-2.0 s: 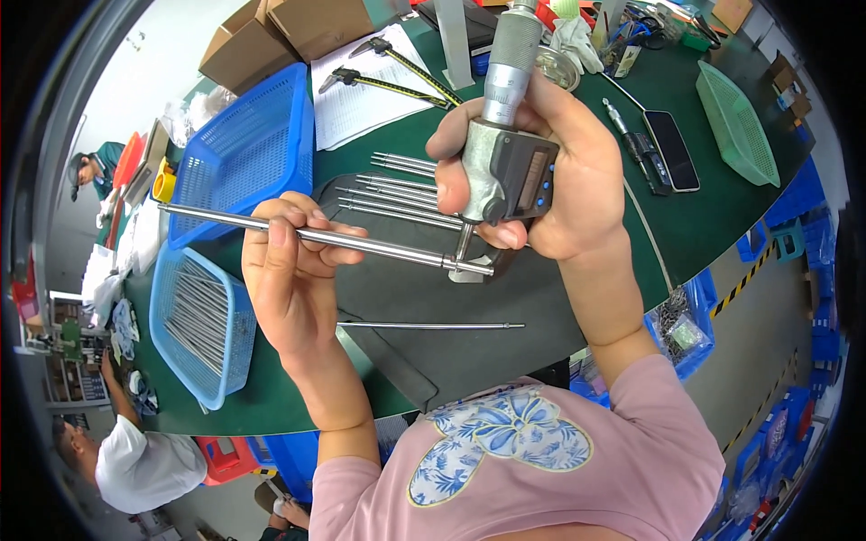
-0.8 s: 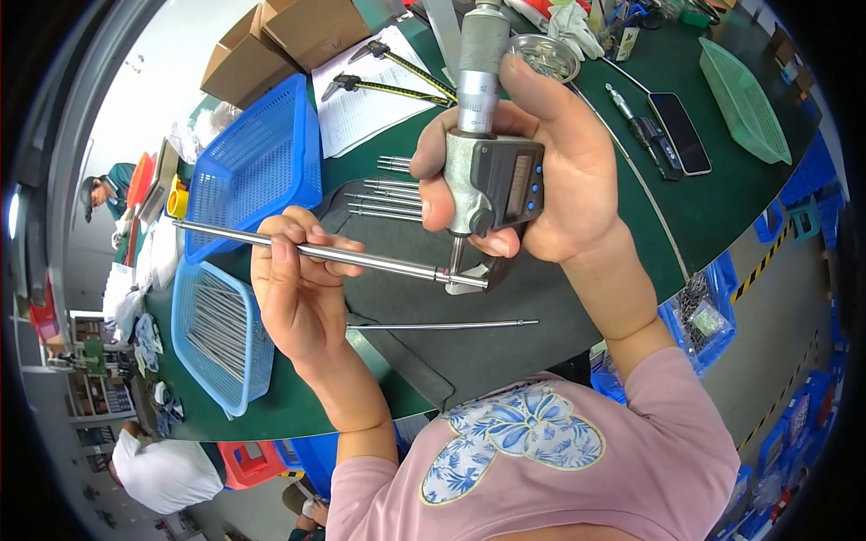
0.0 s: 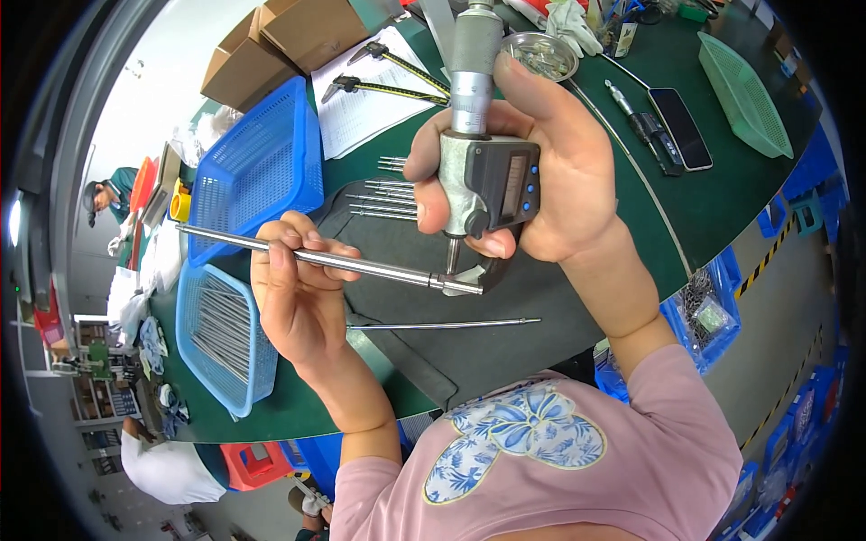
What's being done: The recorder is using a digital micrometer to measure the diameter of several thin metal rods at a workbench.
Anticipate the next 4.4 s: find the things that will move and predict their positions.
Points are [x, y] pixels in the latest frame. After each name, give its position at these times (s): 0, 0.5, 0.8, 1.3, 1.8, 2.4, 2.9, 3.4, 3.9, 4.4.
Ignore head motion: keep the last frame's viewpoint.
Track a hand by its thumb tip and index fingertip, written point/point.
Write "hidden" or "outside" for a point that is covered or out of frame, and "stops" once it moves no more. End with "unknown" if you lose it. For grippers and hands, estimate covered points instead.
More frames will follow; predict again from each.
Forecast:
digital micrometer: [486, 177] [497, 124] [561, 108] [600, 104] [512, 288] [494, 251] [480, 175] stops
thin metal rod: [308, 230] [296, 218] [453, 206] [448, 210] [450, 210] [328, 236] [315, 245] [308, 253] stops
right hand: [519, 51]/[413, 153] [483, 95]/[452, 103] [535, 75]/[530, 44] [568, 96]/[567, 64] [470, 249]/[450, 260] [441, 287]/[429, 233] [515, 65]/[427, 148] [501, 67]/[420, 151] [515, 64]/[420, 160] [518, 61]/[417, 162]

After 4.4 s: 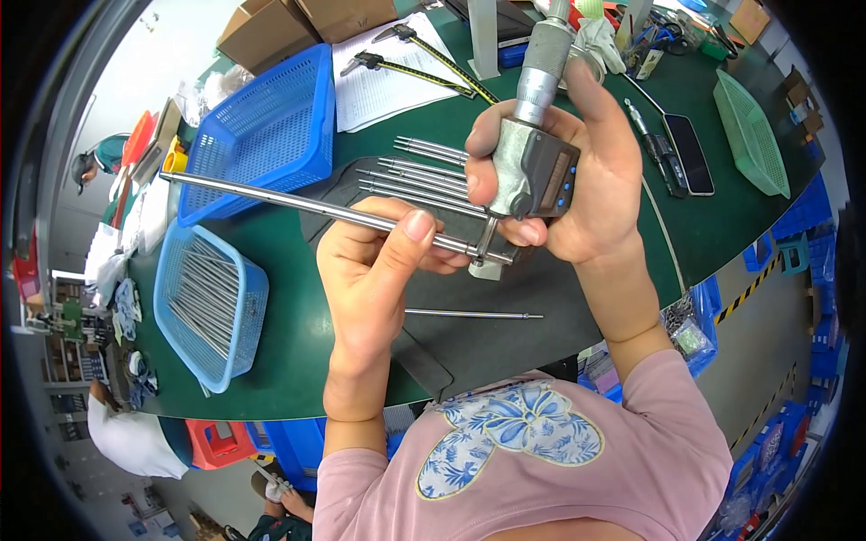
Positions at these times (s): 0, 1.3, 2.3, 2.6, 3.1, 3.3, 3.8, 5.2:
digital micrometer: [533, 165] [533, 166] [534, 168] [525, 169] [519, 177] [527, 175] [570, 138] [457, 148]
thin metal rod: [338, 212] hidden [343, 218] [342, 223] [346, 224] [347, 225] [238, 237] hidden
right hand: [585, 66]/[477, 136] [583, 67]/[484, 139] [578, 68]/[483, 141] [566, 72]/[479, 143] [570, 68]/[460, 143] [564, 73]/[481, 147] [619, 63]/[532, 93] [494, 148]/[477, 90]

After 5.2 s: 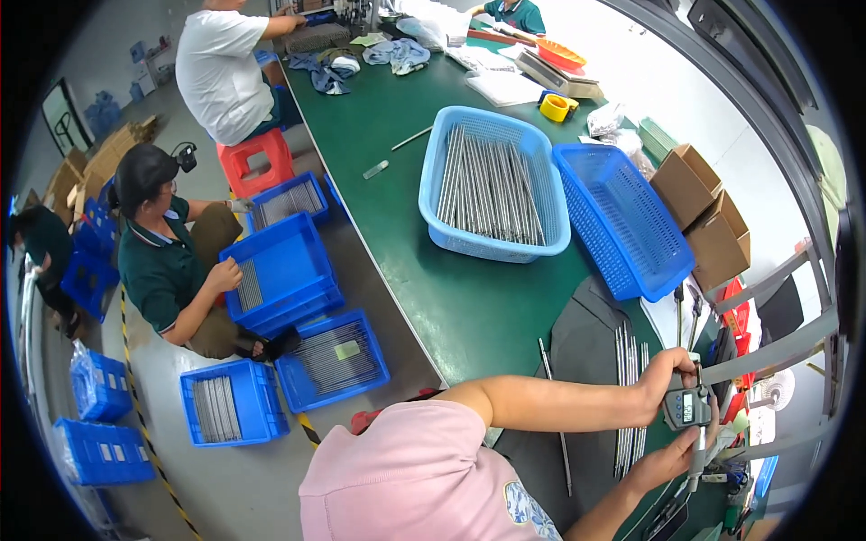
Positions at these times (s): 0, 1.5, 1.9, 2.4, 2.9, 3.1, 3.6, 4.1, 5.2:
digital micrometer: [690, 408] [685, 371] [687, 381] [685, 374] [681, 389] [679, 388] [680, 382] [679, 393] [679, 394]
left hand: [690, 361]/[691, 376] [674, 322]/[674, 344] [673, 328]/[671, 348] [672, 325]/[673, 342] [675, 343]/[675, 363] [680, 344]/[678, 365] [677, 339]/[675, 363] [681, 351]/[676, 375] [684, 352]/[678, 376]
right hand: [704, 430]/[715, 405] [699, 441]/[708, 438] [704, 442]/[710, 443] [699, 444]/[709, 440] [700, 452]/[708, 446] [689, 452]/[705, 445] [696, 451]/[703, 442] stops

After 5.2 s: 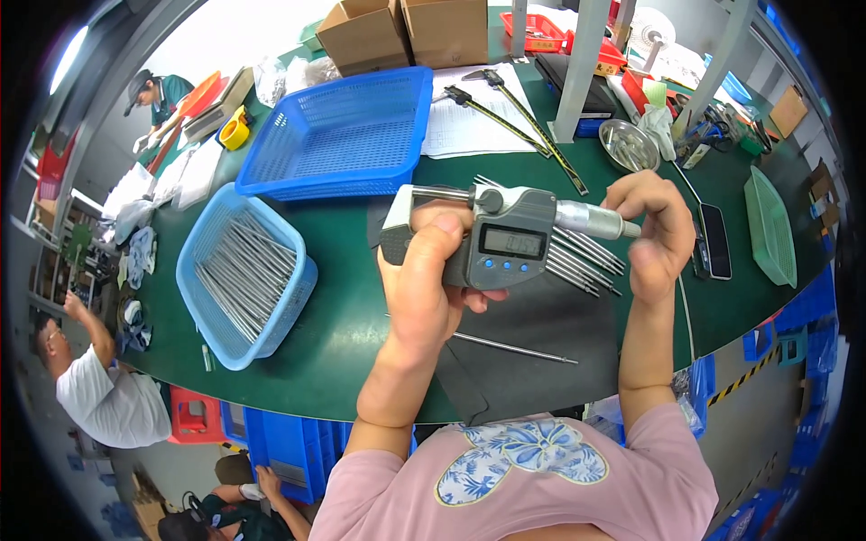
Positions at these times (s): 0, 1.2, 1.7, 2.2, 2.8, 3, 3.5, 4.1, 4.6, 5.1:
digital micrometer: [510, 234] [538, 233] [515, 228] [516, 228] [529, 229] [534, 225] [505, 221] [517, 223] [503, 216] [503, 221]
left hand: [443, 214]/[487, 221] [475, 226]/[491, 206] [451, 210]/[488, 210] [455, 211]/[493, 211] [473, 224]/[484, 203] [477, 221]/[489, 200] [445, 208]/[486, 208] [455, 219]/[480, 204] [440, 209]/[471, 200] [436, 208]/[478, 214]
right hand: [633, 236]/[629, 216] [549, 274]/[528, 227] [585, 225]/[603, 197] [593, 217]/[589, 201] [544, 271]/[519, 227] [548, 269]/[523, 227] [589, 226]/[610, 197] [543, 275]/[520, 218] [587, 211]/[560, 188] [593, 219]/[606, 189]

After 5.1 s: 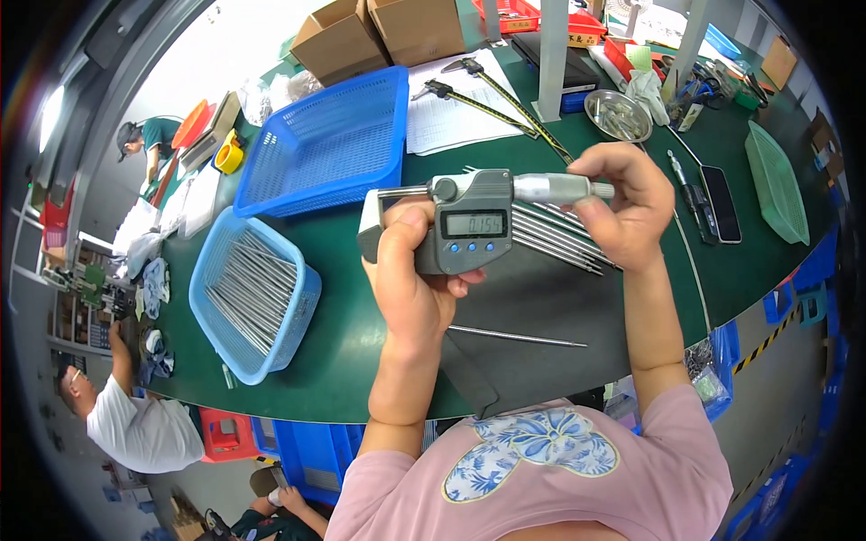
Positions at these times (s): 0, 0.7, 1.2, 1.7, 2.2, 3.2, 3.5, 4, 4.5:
digital micrometer: [472, 215] [501, 217] [467, 218] [478, 217] [499, 218] [468, 216] [494, 220] [484, 202] [522, 182]
left hand: [402, 213]/[448, 212] [442, 226]/[455, 206] [400, 214]/[442, 204] [409, 220]/[449, 209] [434, 223]/[455, 212] [403, 219]/[441, 205] [431, 225]/[448, 203] [416, 201]/[459, 200] [456, 183]/[484, 205]
right hand: [570, 199]/[579, 166] [514, 263]/[491, 214] [560, 204]/[570, 176] [555, 205]/[524, 185] [515, 264]/[482, 226] [546, 209]/[519, 182] [506, 263]/[477, 216] [554, 192]/[557, 167] [610, 151]/[602, 152]

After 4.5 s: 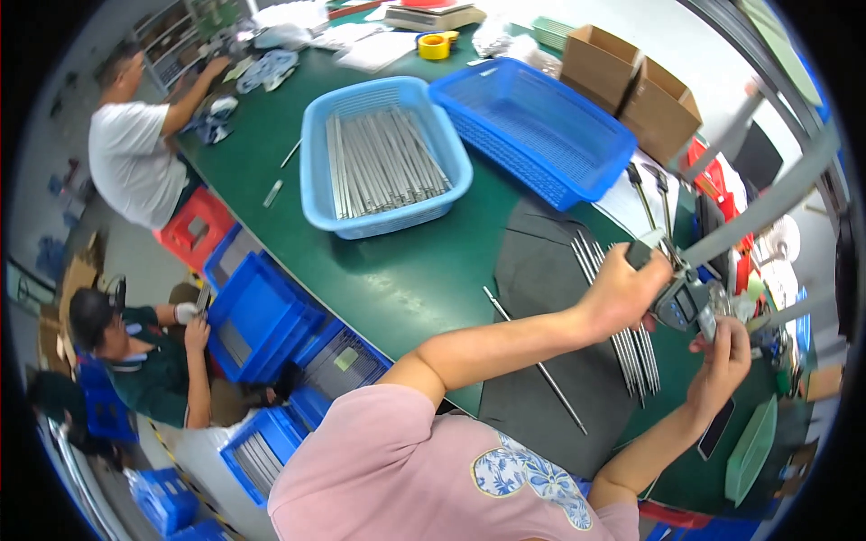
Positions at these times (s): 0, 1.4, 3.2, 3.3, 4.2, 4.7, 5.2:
digital micrometer: [681, 295] [682, 303] [712, 333] [711, 321] [711, 351] stops
thin metal rod: hidden hidden [346, 152] [324, 128] [629, 253] [634, 268] [639, 283]
left hand: [665, 260]/[664, 288] [654, 270]/[664, 282] [356, 150]/[346, 154] [336, 146]/[327, 163] [622, 204]/[637, 248] [628, 221]/[646, 273] [638, 235]/[650, 290]
right hand: [727, 325]/[719, 321] [720, 361]/[704, 283] [756, 323]/[726, 300] [756, 311]/[721, 295] [753, 328]/[716, 320] [757, 337]/[709, 323] [757, 339]/[714, 327]

